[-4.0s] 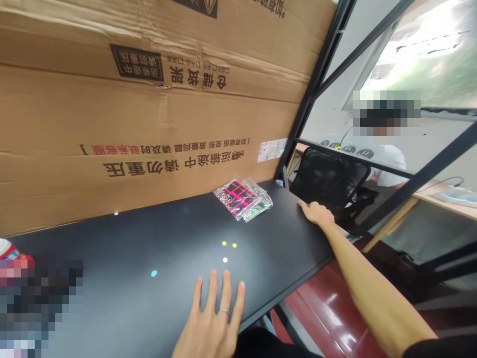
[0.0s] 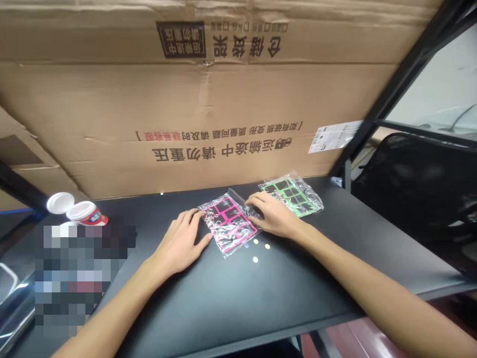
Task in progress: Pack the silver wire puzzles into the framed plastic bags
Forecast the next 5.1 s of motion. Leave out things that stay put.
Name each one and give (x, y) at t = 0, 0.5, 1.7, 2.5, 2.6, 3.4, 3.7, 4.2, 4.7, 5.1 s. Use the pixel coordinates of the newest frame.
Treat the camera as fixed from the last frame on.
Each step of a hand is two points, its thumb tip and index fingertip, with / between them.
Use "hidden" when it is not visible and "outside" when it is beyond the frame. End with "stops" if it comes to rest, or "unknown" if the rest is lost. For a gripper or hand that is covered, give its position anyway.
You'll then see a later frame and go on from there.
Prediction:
pink grid frame: (227, 222) (217, 229) (218, 232) (223, 231) stops
clear plastic bag: (228, 223) (220, 230) (221, 232) (226, 230) stops
silver wire puzzle: hidden hidden hidden hidden (251, 209) (244, 194) stops
left hand: (210, 233)/(206, 215) (206, 221)/(202, 208) (202, 218)/(201, 203) (220, 268)/(218, 218) unknown
right hand: (250, 217)/(246, 212) (244, 248)/(230, 222) (243, 246)/(234, 240) (254, 226)/(250, 225) (257, 212)/(254, 213) (248, 233)/(242, 236) (249, 237)/(237, 237) (248, 236)/(245, 240) (252, 216)/(245, 206) (249, 235)/(244, 238)

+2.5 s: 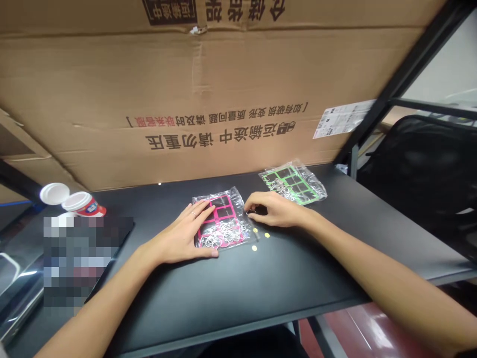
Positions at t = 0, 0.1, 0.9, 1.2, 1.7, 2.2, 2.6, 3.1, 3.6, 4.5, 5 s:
silver wire puzzle: hidden (250, 198) (243, 182) stops
right hand: (252, 214)/(248, 214) (255, 201)/(252, 202) (246, 221)/(240, 225) (247, 225)/(235, 226) (246, 225)/(243, 228) (251, 205)/(244, 195) (246, 224)/(242, 227) (245, 226)/(238, 227) (245, 226)/(232, 223) (247, 209)/(247, 212) (246, 227)/(241, 232)

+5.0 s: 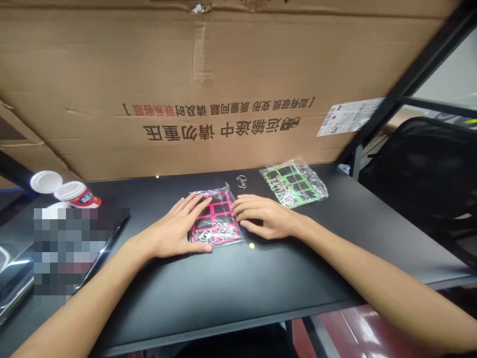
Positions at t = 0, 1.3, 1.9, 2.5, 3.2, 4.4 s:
right hand: (244, 223)/(239, 229) (244, 218)/(245, 220) (249, 229)/(231, 232) (253, 210)/(250, 217) (252, 231)/(238, 241) (257, 199)/(250, 202)

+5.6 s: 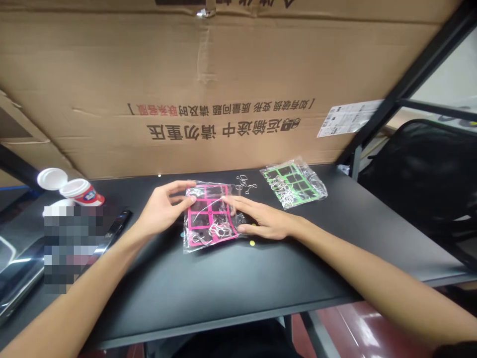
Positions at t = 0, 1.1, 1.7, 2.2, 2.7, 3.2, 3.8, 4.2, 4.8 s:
left hand: (202, 198)/(198, 185) (210, 247)/(216, 202) (208, 257)/(217, 202) stops
right hand: (239, 233)/(221, 201) (256, 203)/(253, 210) (249, 223)/(241, 226) (251, 222)/(249, 222) (250, 216)/(246, 216) (249, 206)/(252, 209) (254, 216)/(249, 219) (251, 210)/(239, 206) (247, 227)/(246, 229)

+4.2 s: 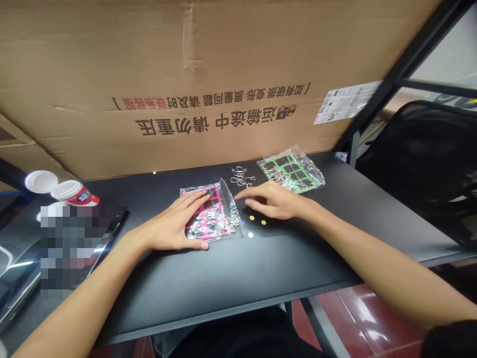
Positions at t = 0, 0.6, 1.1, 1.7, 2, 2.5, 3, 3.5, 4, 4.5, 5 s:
silver wire puzzle: hidden hidden hidden (237, 220) (243, 207) (243, 200) (243, 199) (244, 191) hidden hidden hidden
right hand: (247, 202)/(235, 200) (244, 220)/(243, 222) (248, 200)/(243, 198) (246, 222)/(246, 224) (249, 205)/(249, 208) (252, 196)/(250, 197) (256, 192)/(250, 193) (254, 197)/(242, 194) (249, 229)/(226, 230) (252, 211)/(241, 210) (236, 215)/(230, 213)

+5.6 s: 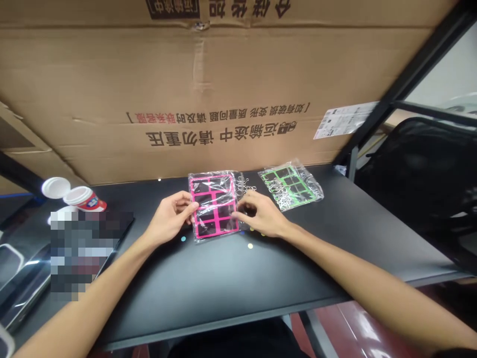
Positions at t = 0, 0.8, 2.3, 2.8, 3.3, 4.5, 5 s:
pink grid frame: (214, 205) (217, 201) (208, 200) (204, 197) stops
clear plastic bag: (215, 205) (164, 200) (154, 204) stops
bag with green frame and wire puzzles: (291, 185) (291, 185) (291, 185) (291, 185) (290, 186) (229, 251) (225, 255)
left hand: (204, 206)/(195, 208) (166, 200)/(159, 193) unknown
right hand: (233, 215)/(238, 212) (235, 218)/(229, 196) (237, 222)/(223, 211) (231, 226)/(221, 213) (299, 172)/(306, 173) (243, 224)/(262, 223) (241, 252)/(227, 243)

